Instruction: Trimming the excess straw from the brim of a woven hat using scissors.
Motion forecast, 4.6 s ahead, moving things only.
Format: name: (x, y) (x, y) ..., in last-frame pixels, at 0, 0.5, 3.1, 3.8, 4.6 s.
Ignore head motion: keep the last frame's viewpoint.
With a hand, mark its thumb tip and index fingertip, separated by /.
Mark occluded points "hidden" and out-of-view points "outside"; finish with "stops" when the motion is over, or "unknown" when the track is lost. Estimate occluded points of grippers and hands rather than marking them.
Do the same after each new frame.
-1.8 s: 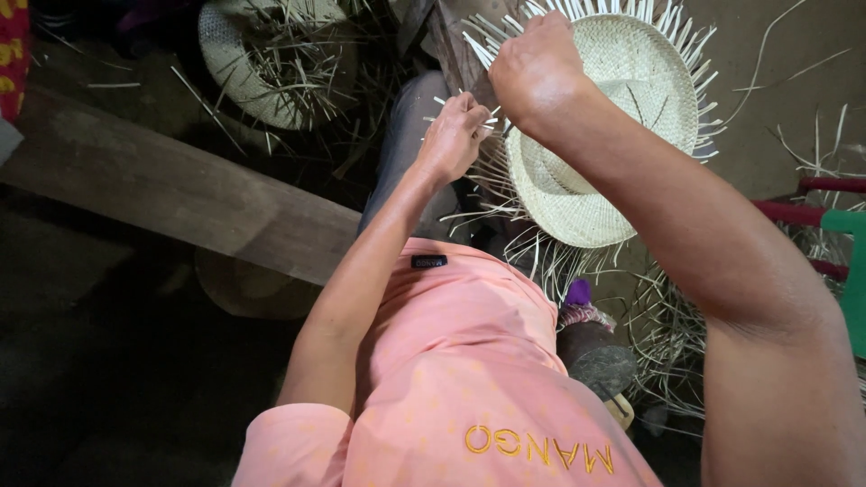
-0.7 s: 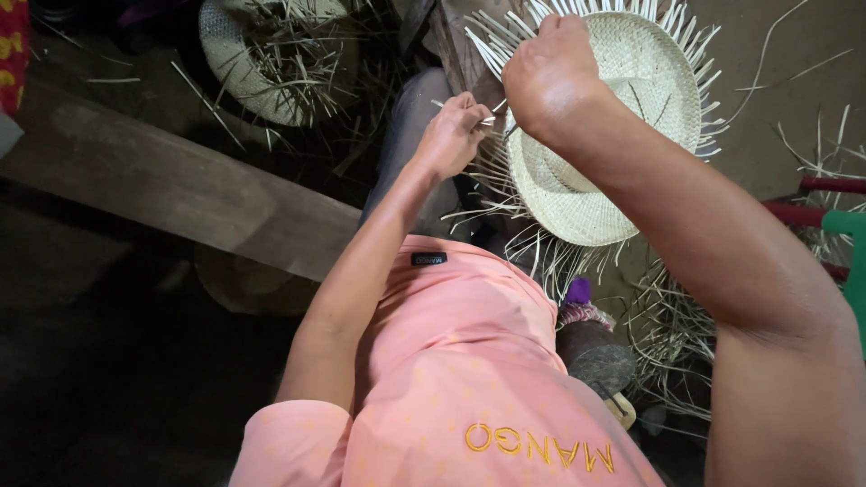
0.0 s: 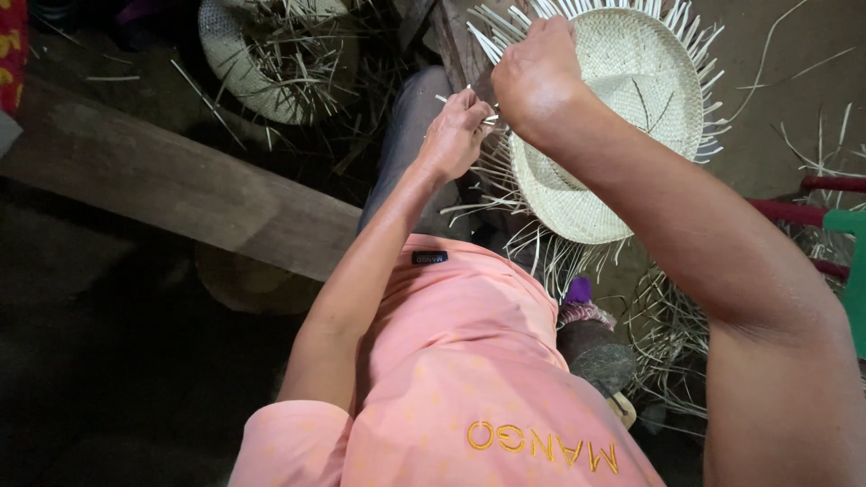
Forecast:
woven straw hat: (608, 120) (610, 120) (599, 126) (772, 131) (589, 98)
left hand: (490, 128)/(487, 119) (492, 124)/(488, 120) (569, 246)/(569, 243) (861, 25)/outside (461, 14)/(467, 33)

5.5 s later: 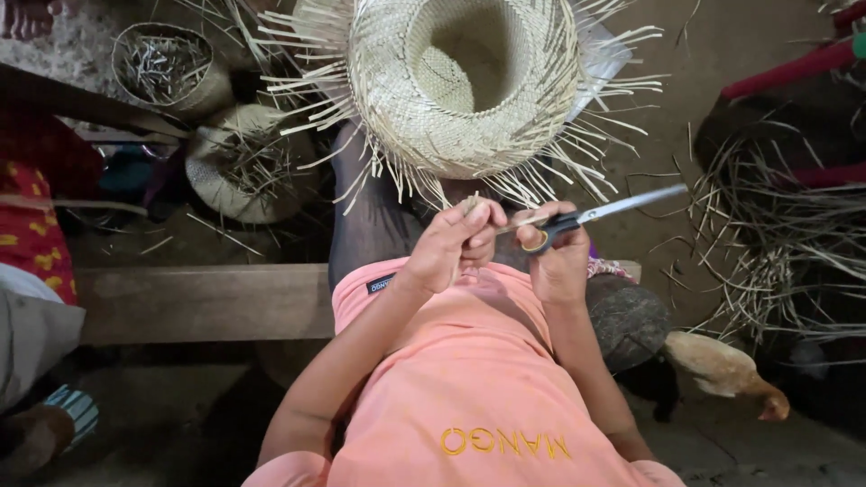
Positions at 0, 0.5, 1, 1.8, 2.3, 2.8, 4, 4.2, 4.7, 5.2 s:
black-handled scissors: (585, 218) (540, 235) (547, 234) (526, 252) (513, 242) (492, 219) (474, 210) (469, 217) (501, 224) (501, 224)
bunch of straw clippings: (484, 216) (490, 228) (483, 216) (439, 199) (447, 195) (428, 179) (425, 181) (413, 183) (425, 201) (430, 177)
left hand: (483, 207)/(500, 215) (493, 229)/(502, 244) (492, 225)/(492, 233) (450, 185)/(452, 204) (460, 190)/(462, 193) (447, 172)/(452, 177) (438, 179)/(449, 190) (428, 175)/(438, 193) (444, 202)/(438, 179) (444, 166)/(443, 161)
right hand: (517, 226)/(538, 217) (500, 233)/(516, 226) (522, 260)/(531, 227) (537, 279)/(537, 250) (507, 268)/(505, 243) (511, 259)/(486, 255) (496, 232)/(473, 234) (488, 245)/(476, 243) (514, 257)/(493, 245) (519, 264)/(490, 247)

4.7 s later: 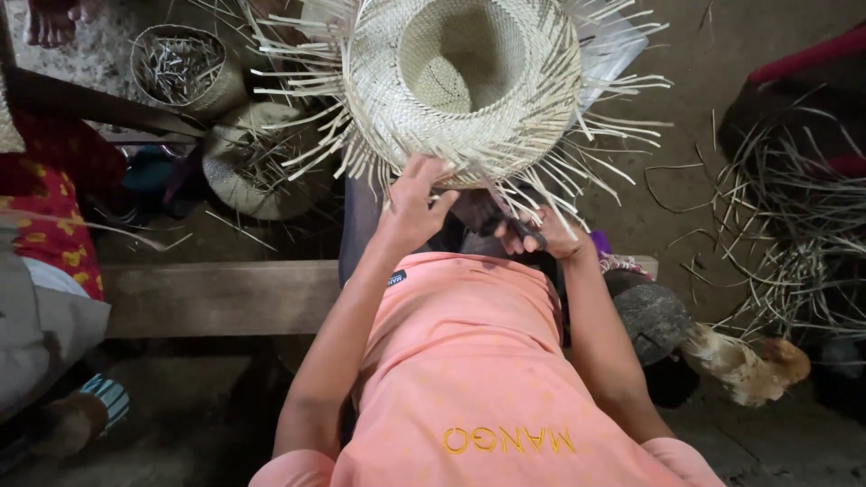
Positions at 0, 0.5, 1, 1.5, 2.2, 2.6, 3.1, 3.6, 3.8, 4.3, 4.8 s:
woven straw hat: (461, 78) (458, 65) (462, 57) (462, 55) (459, 57) (460, 58) stops
black-handled scissors: (511, 216) (511, 217) (487, 206) (478, 204) (472, 197) (478, 198) (482, 200) (525, 191) (527, 173) (511, 183) (509, 186)
bunch of straw clippings: (433, 195) (437, 171) (423, 163) (416, 162) (416, 163) (417, 162) (422, 165) (414, 159) (414, 163) (426, 20) (459, 45)
left hand: (453, 195)/(445, 171) (451, 159)/(449, 154) (443, 150)/(441, 153) (439, 151)/(437, 152) (439, 156)/(436, 159) (440, 157)/(437, 156) (445, 159)/(441, 157) (436, 155)/(431, 150) (433, 156)/(430, 153) (382, 77)/(400, 47) (436, 41)/(463, 10)
right hand: (524, 250)/(503, 238) (530, 257)/(500, 241) (511, 240)/(484, 237) (507, 229)/(480, 234) (505, 221)/(462, 225) (508, 221)/(468, 222) (511, 228)/(478, 226) (538, 185)/(537, 179) (529, 155)/(526, 155) (513, 174)/(520, 162) (509, 177)/(517, 163)

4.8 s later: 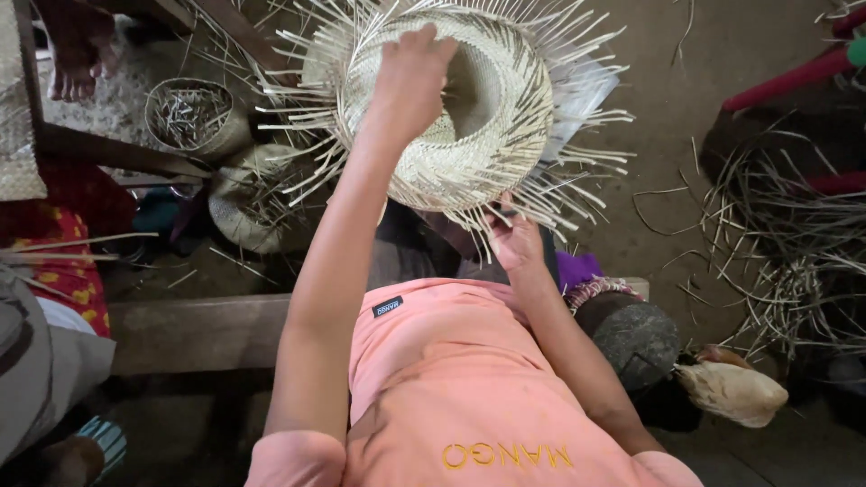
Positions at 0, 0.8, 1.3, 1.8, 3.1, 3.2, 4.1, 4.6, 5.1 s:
black-handled scissors: (501, 214) (533, 165) (541, 168) (533, 198) (537, 202) (536, 202) (551, 253) (503, 250) (488, 244)
bunch of straw clippings: (444, 89) (424, 101) stops
left hand: (425, 86)/(448, 59) (479, 179)/(479, 163) (464, 181)/(474, 179) (479, 195)/(484, 216) (470, 210)/(473, 219) (473, 215)/(472, 220) (468, 209)/(473, 213) (443, 206)/(446, 220) (431, 206)/(434, 220)
right hand: (500, 205)/(508, 192) (534, 148)/(539, 150) (540, 154)/(548, 154) (529, 177)/(534, 184) (534, 179)/(541, 188) (535, 179)/(540, 192) (547, 271)/(534, 261) (526, 282)/(496, 264) (504, 270)/(483, 256)

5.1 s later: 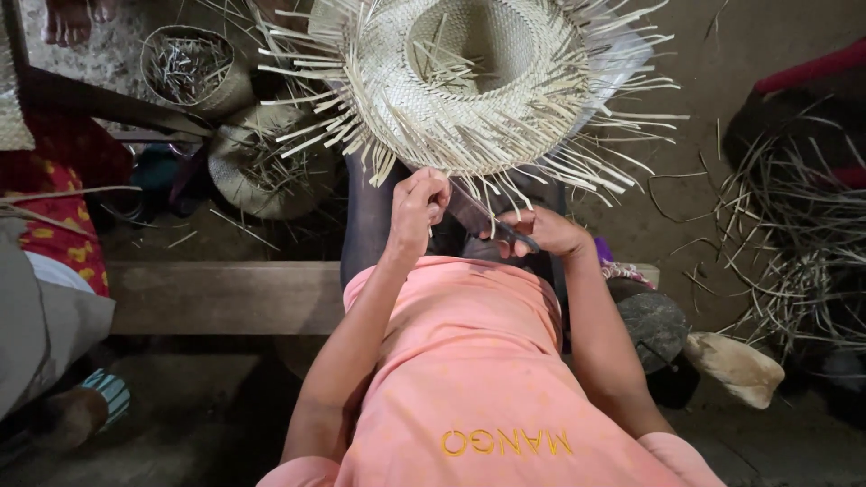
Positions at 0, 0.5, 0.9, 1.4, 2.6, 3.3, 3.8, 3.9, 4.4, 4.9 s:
black-handled scissors: (499, 226) (492, 221) (483, 215) (482, 214) (495, 228) (489, 225) (482, 217) (482, 217) (499, 226) (495, 226)
right hand: (514, 254)/(493, 237) (501, 248)/(488, 234) (500, 241)/(485, 235) (503, 238)/(479, 236) (496, 255)/(493, 239) (496, 249)/(487, 245) (502, 240)/(479, 233) (504, 240)/(480, 235) (517, 258)/(500, 251) (514, 254)/(496, 249)

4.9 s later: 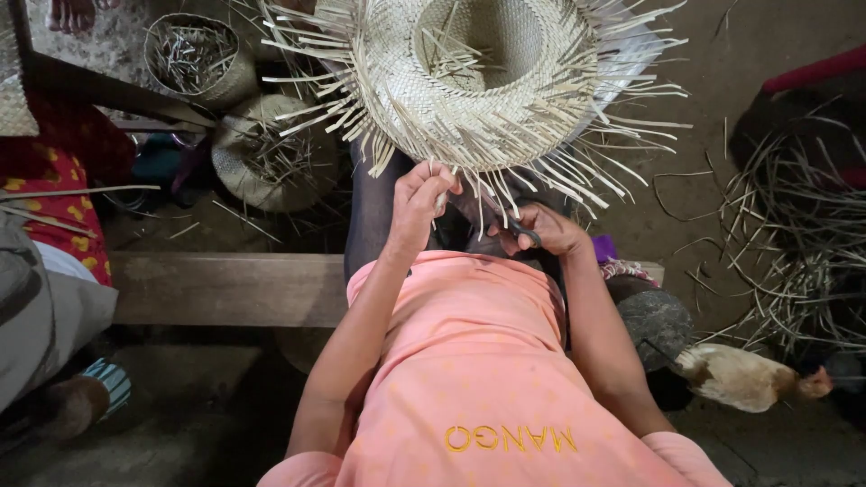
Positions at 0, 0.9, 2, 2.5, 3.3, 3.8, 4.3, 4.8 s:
right hand: (522, 248)/(503, 243) (498, 234)/(492, 228) (516, 229)/(491, 231) (518, 230)/(499, 234) (506, 231)/(503, 231) (520, 248)/(509, 231) (518, 247)/(504, 231) (513, 243)/(498, 230)

